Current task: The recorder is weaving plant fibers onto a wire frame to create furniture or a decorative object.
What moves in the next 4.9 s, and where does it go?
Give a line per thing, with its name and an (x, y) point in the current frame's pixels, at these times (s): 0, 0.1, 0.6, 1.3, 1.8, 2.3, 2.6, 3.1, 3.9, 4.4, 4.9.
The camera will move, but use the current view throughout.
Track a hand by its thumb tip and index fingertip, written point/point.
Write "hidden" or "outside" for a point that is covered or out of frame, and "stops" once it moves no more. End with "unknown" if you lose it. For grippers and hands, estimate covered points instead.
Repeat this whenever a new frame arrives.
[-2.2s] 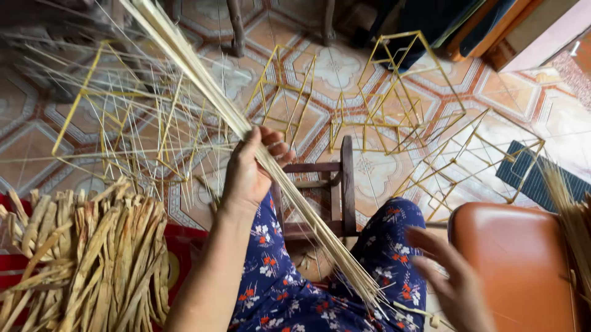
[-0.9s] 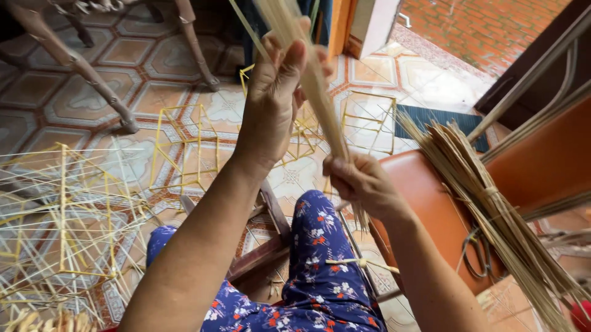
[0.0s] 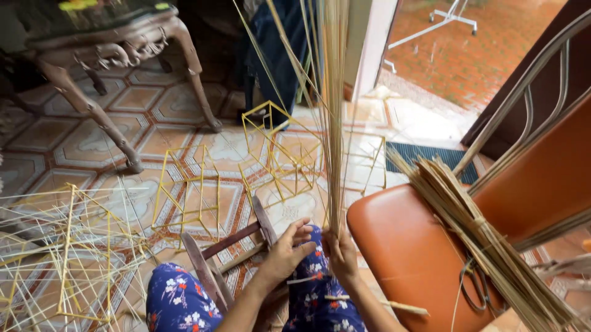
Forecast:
loose bundle of thin pale bamboo sticks: (332, 138) (329, 125) (318, 95) (282, 136) (285, 168) (281, 185) (253, 193) (290, 200) (295, 178) (305, 169) (304, 170)
single thin bamboo stick: hidden hidden hidden hidden (306, 206) (314, 237) outside hidden hidden hidden hidden
left hand: (315, 244)/(309, 219) (321, 231)/(314, 209) (328, 199)/(335, 199) (290, 226)/(304, 224) (293, 261)/(303, 263) (287, 260)/(298, 260) (270, 258)/(277, 259) (297, 251)/(306, 257) (301, 262)/(312, 268) stops
right hand: (330, 232)/(322, 235) (328, 230)/(321, 237) (319, 229)/(310, 225) (328, 245)/(318, 231) (308, 203)/(302, 195) (334, 207)/(324, 220) (567, 159)/(544, 167) (445, 228)/(448, 222) (354, 153)/(349, 145) (334, 126)/(325, 99) (320, 127)/(318, 124)

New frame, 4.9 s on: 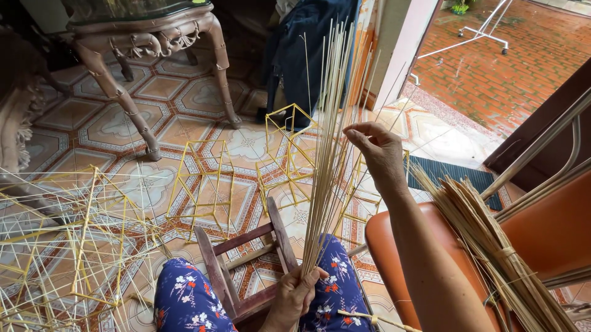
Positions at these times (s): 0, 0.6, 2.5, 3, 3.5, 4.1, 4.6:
loose bundle of thin pale bamboo sticks: (326, 175) (300, 178) (231, 189) (213, 198) (226, 195) (241, 194) (255, 195)
large tied bundle of bamboo sticks: (501, 258) (501, 258) (501, 258) (501, 258) (501, 258) (514, 268) (525, 276)
single thin bamboo stick: (347, 134) (434, 234) hidden hidden hidden hidden hidden
left hand: (315, 270)/(325, 278) (296, 272)/(308, 280) (249, 265)/(264, 270) (243, 257)/(257, 262) (251, 253)/(268, 255) (261, 262)/(276, 262) (281, 244)/(295, 246)
right hand: (349, 133)/(347, 130) (523, 110)/(520, 92) unknown

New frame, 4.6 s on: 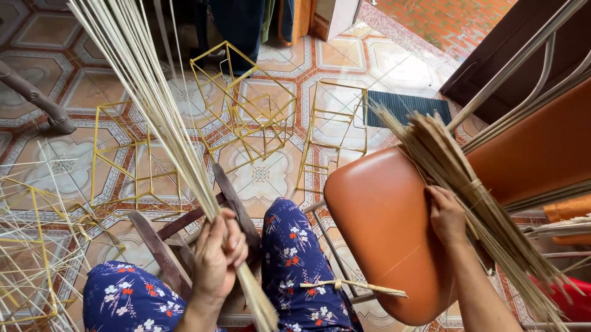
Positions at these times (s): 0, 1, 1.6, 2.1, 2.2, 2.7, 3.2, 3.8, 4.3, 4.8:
loose bundle of thin pale bamboo sticks: (187, 161) (375, 214) (389, 214) (384, 190) stops
large tied bundle of bamboo sticks: (471, 196) (463, 175) stops
short knotted fiber tie: (344, 284) (348, 306) (255, 234) outside (20, 293) hidden hidden hidden hidden hidden
yellow wire box frame: (334, 134) (334, 134) (334, 134) (334, 134) (334, 134) (334, 134) (334, 123) (325, 21) outside (133, 221)
left hand: (217, 219)/(234, 217) (342, 315)/(341, 280) (238, 262)/(243, 252) (2, 323)/(4, 318) (6, 324)/(7, 315) (74, 299)/(53, 297) (179, 233)/(180, 225) (186, 241)/(188, 235) (162, 262)/(155, 250) outside/(73, 306)
right hand: (433, 198)/(429, 186) (414, 305)/(412, 303) (419, 297)/(436, 283) (324, 241)/(326, 222) (295, 215)/(297, 198) (301, 149)/(316, 152) (323, 126)/(324, 126) (334, 44)/(333, 42) (315, 51)/(315, 62) (287, 201)/(283, 203)

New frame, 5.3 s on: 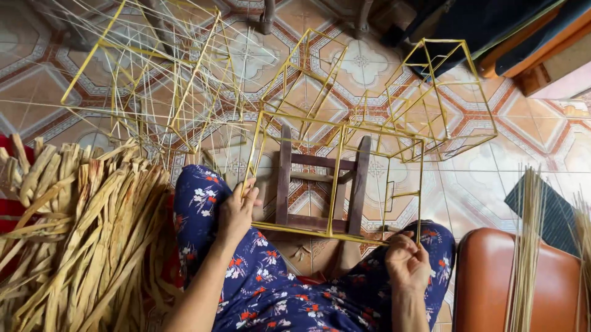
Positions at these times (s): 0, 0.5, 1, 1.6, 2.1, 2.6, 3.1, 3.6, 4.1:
yellow wire box frame: (337, 180) (340, 172) (351, 168) (356, 163) (360, 167) (361, 166) (345, 175) stops
dried flat fiber strand: hidden hidden hidden (49, 215) outside outside (297, 239) (324, 243) (265, 278)
left hand: (253, 187)/(254, 179) (254, 180)/(257, 178) (261, 195)/(241, 171) (87, 219)/(73, 211) outside/(1, 192) outside (297, 232)/(304, 229) (337, 245)/(330, 234) (332, 240)/(324, 238)
right hand: (420, 242)/(415, 235) (421, 234)/(413, 226) (442, 234)/(409, 218) (429, 231)/(416, 225) (427, 231)/(411, 225) (426, 227)/(404, 221) (351, 243)/(345, 225) (344, 241)/(339, 234) (334, 238)/(335, 237)

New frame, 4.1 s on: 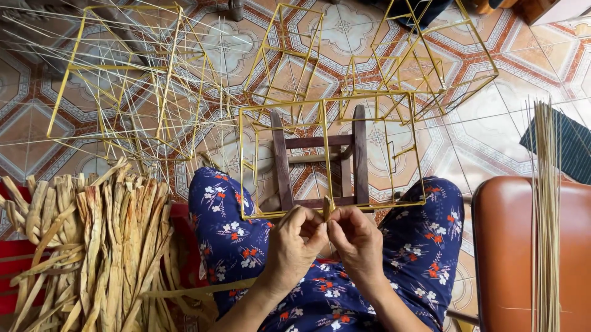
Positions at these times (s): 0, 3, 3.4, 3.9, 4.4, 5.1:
dried flat fiber strand: (268, 277) hidden (403, 257) (435, 280) (435, 283) (418, 269)
left hand: (327, 225)/(318, 224) (74, 206)/(76, 202) (178, 192)/(180, 186) (253, 203)/(244, 195) (251, 207)/(252, 197) (243, 205)/(246, 195)
right hand: (331, 221)/(332, 220) (460, 225)/(448, 221) (347, 232)/(344, 233) (376, 218)/(375, 196) (374, 223)/(370, 206) (340, 234)/(337, 236)

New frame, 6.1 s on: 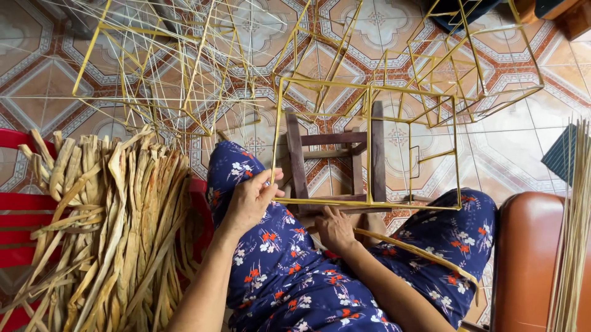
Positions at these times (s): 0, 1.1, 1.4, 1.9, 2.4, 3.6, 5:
yellow wire box frame: (368, 143) (356, 149) (356, 151) (368, 146) (368, 148) (363, 145) (368, 143)
dried flat fiber strand: (416, 251) (461, 236) (435, 235) (388, 242) (373, 247) (284, 237) (289, 214)
left hand: (275, 183)/(279, 170) (257, 185)/(264, 173) (257, 183)/(259, 172) (258, 187)/(261, 172) (258, 194)/(262, 193) (253, 194)/(253, 193) (271, 195)/(276, 185)
right hand: (319, 226)/(317, 224) (376, 220)/(379, 213) (363, 225)/(368, 217) (287, 203)/(287, 212) (289, 208)/(287, 215) (281, 242)/(282, 243) (288, 215)/(285, 221)

